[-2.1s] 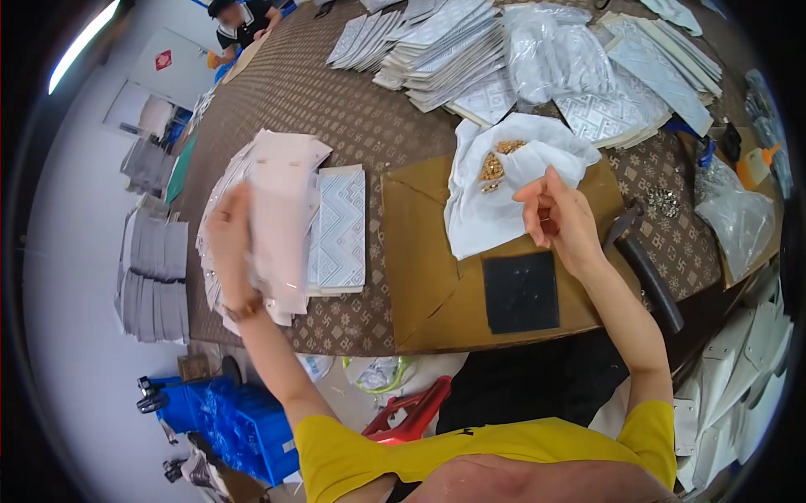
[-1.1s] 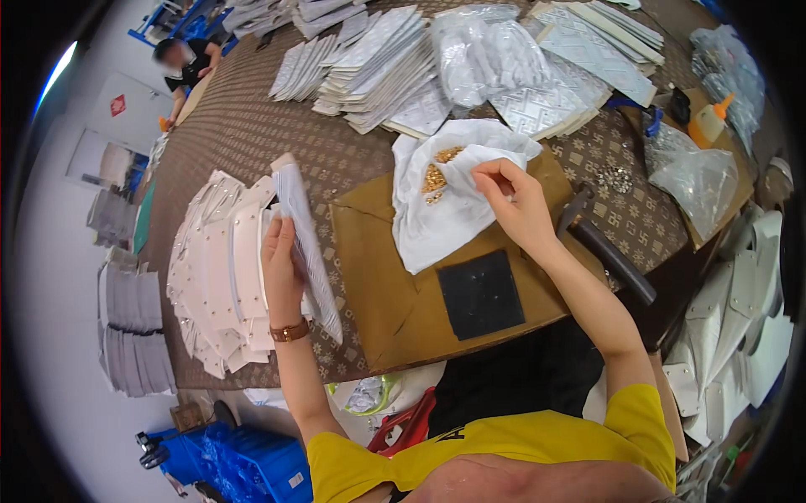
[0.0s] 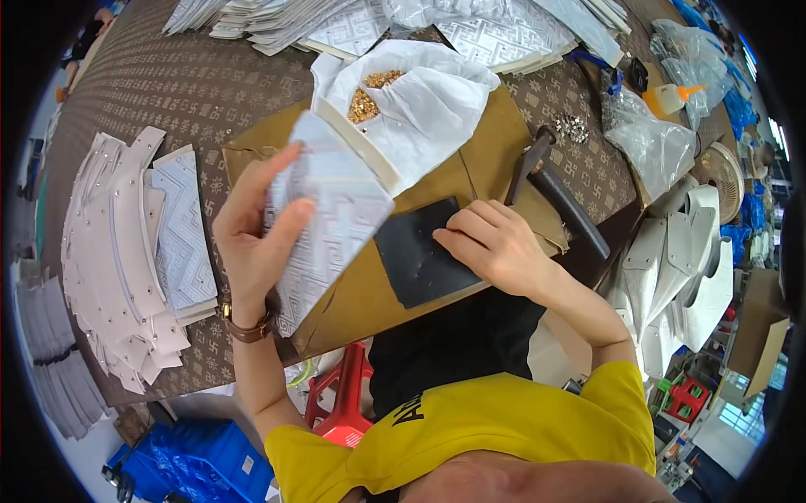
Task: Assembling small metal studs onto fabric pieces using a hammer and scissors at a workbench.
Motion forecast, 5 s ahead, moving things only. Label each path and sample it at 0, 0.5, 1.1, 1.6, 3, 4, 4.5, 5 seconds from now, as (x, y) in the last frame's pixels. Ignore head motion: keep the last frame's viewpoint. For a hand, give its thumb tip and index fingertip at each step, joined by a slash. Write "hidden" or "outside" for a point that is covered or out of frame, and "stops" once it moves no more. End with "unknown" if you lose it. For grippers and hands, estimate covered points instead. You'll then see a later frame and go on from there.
pink panel with patterned lining: (325, 216) (381, 275) (386, 272) (393, 273) (381, 276) (379, 265) (268, 210) (359, 225)
hammer with dark handle: (558, 195) (558, 195) (558, 195) (558, 195) (558, 195) (554, 160) (545, 166) (545, 166)
left hand: (296, 197)/(278, 145) (410, 275)/(425, 247) (411, 271)/(421, 253) (401, 273)/(420, 254) (394, 267)/(422, 253) (396, 254)/(405, 230) (245, 184)/(290, 148) (361, 219)/(347, 169)
right hand: (455, 246)/(448, 234) (467, 252)/(461, 235) (462, 249)/(454, 231) (502, 220)/(497, 202) (488, 241)/(485, 226) (554, 182)/(556, 149) (365, 142)/(364, 135) (449, 245)/(447, 240)

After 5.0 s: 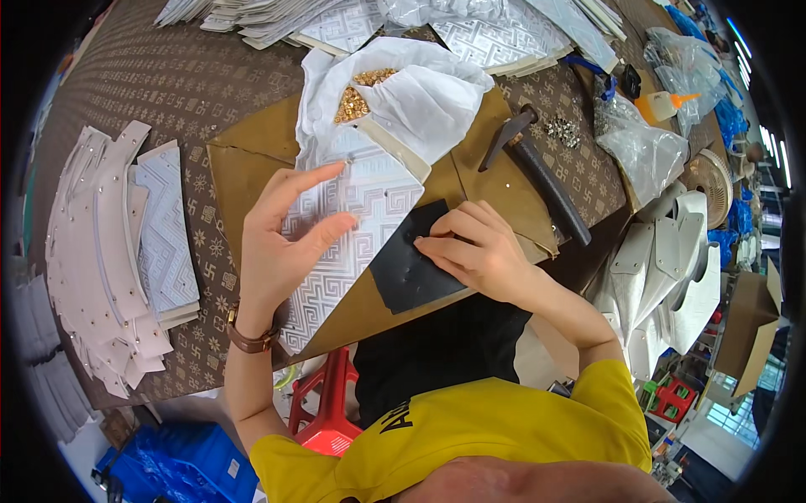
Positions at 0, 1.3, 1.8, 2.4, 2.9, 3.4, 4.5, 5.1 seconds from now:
pink panel with patterned lining: (346, 226) (362, 256) (369, 250) (366, 250) (364, 253) (364, 251) (361, 253) (358, 255)
hammer with dark handle: (539, 176) (539, 176) (539, 176) (539, 176) (539, 176) (539, 176) (534, 165) (499, 236)
left hand: (348, 220)/(335, 168) (390, 262)/(388, 221) (391, 269)/(401, 243) (399, 268)/(407, 243) (392, 272)/(402, 245) (397, 271)/(408, 245) (399, 269)/(403, 245) (400, 270)/(395, 246)
right hand: (437, 247)/(436, 243) (441, 237)/(436, 221) (533, 141)/(533, 134) (539, 144)/(539, 138) (556, 138)/(556, 131) (553, 131)/(552, 126) (536, 172)/(548, 145) (498, 269)/(498, 244)

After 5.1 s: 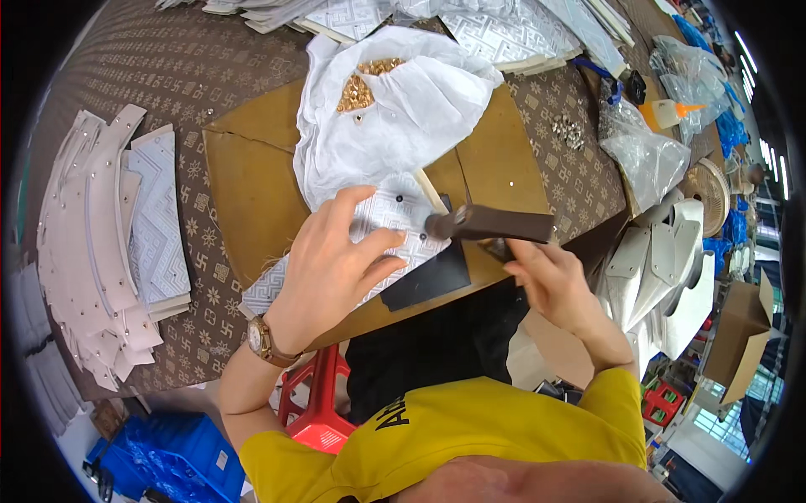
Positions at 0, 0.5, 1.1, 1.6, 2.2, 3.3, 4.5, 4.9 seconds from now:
pink panel with patterned lining: (353, 249) (313, 253) (306, 251) (195, 213) (292, 215) (358, 283) (361, 276) (357, 283)
hammer with dark handle: (500, 236) (545, 201) stops
left hand: (396, 266)/(392, 242) (333, 234)/(366, 202) (285, 148)/(314, 140) (158, 175)/(181, 135) (264, 186)/(260, 158) (395, 269)/(403, 257) (399, 286)/(405, 260) (399, 290)/(407, 267)
right hand: (497, 270)/(499, 245) (501, 197)/(505, 153) (395, 137)/(383, 146) (359, 119)/(353, 105) (423, 213)/(419, 201) (444, 252)/(440, 235) (566, 140)/(568, 137) (442, 251)/(443, 243)

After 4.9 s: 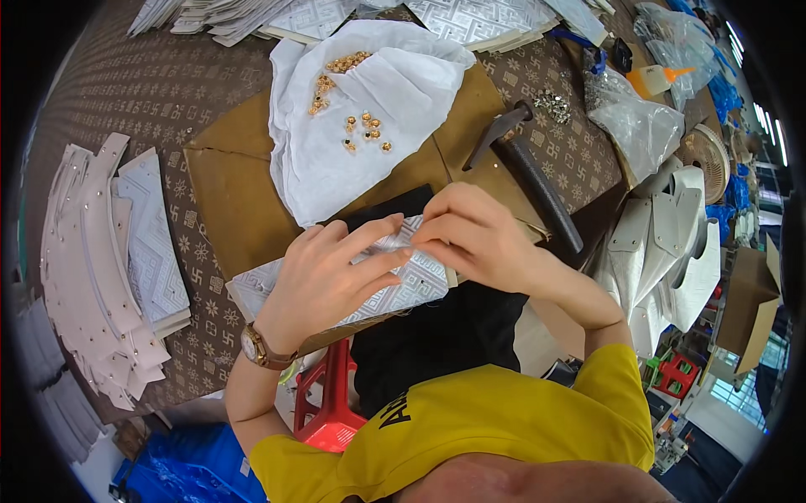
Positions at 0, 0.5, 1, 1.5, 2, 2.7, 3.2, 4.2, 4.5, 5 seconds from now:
pink panel with patterned lining: (350, 279) (349, 275) (348, 276) (349, 254) (302, 209) (345, 251) (343, 257) (340, 255) (342, 251) (349, 248)
hammer with dark handle: (531, 179) (531, 179) (676, 290) (536, 151) (539, 173) stops
left hand: (393, 283)/(397, 259) (394, 281)/(391, 260) (395, 280)/(378, 262) (349, 234)/(343, 213) (279, 182)/(269, 163) (382, 248)/(368, 209) (379, 257)/(368, 215) (378, 262)/(378, 222) (389, 260)/(397, 226) (386, 258)/(396, 226)
right hand: (431, 239)/(429, 231) (475, 216)/(475, 194) (599, 272)/(597, 230) (537, 167)/(538, 136) (409, 164)/(406, 157) (437, 232)/(436, 218) unknown

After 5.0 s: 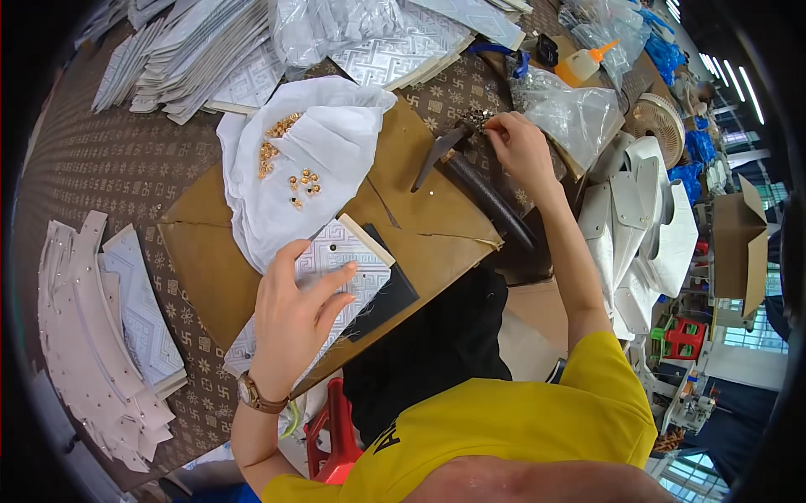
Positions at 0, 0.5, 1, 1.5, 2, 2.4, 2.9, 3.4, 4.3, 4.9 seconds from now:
pink panel with patterned lining: (317, 296) (318, 298) (318, 301) (322, 298) (320, 296) (316, 308) (102, 315) stops
hammer with dark handle: (477, 187) (477, 187) (477, 187) (473, 173) (461, 197) (456, 186) (463, 185) (466, 179) (361, 264) (460, 191)
left hand: (348, 299)/(349, 269) (349, 299)/(349, 270) (351, 299)/(343, 272) (348, 294)/(330, 268) (349, 298)/(327, 266) (344, 329)/(344, 285) unknown
right hand: (490, 130)/(490, 124) (425, 216)/(425, 214) (376, 266)/(375, 250) (468, 186)/(479, 168) (451, 237)/(457, 216) (445, 184)/(453, 155) (451, 183)/(458, 154) (458, 183)/(467, 154) (381, 267)/(343, 229) (395, 237)/(364, 229)

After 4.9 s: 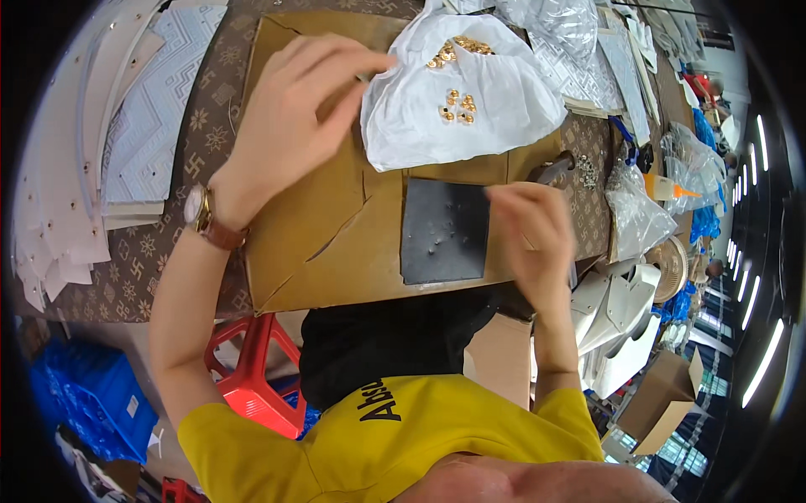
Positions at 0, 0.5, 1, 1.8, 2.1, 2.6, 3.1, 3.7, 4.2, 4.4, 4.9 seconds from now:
left hand: (357, 92)/(388, 69) (379, 144)/(400, 137) (384, 151)/(405, 139) (377, 151)/(398, 140) (351, 130)/(379, 120) (323, 103)/(338, 98) (298, 89)/(309, 78) (294, 135)/(313, 121) (308, 140)/(327, 127) (306, 130)/(327, 114) (371, 133)/(398, 119)
right hand: (501, 214)/(493, 190) (446, 211)/(418, 198) (456, 220)/(433, 204) (450, 253)/(444, 219) (567, 285)/(584, 278) (457, 290)/(464, 283) (423, 209)/(420, 213) (382, 141)/(390, 133) (416, 179)/(427, 173) (433, 237)/(443, 229) (492, 319)/(503, 311)

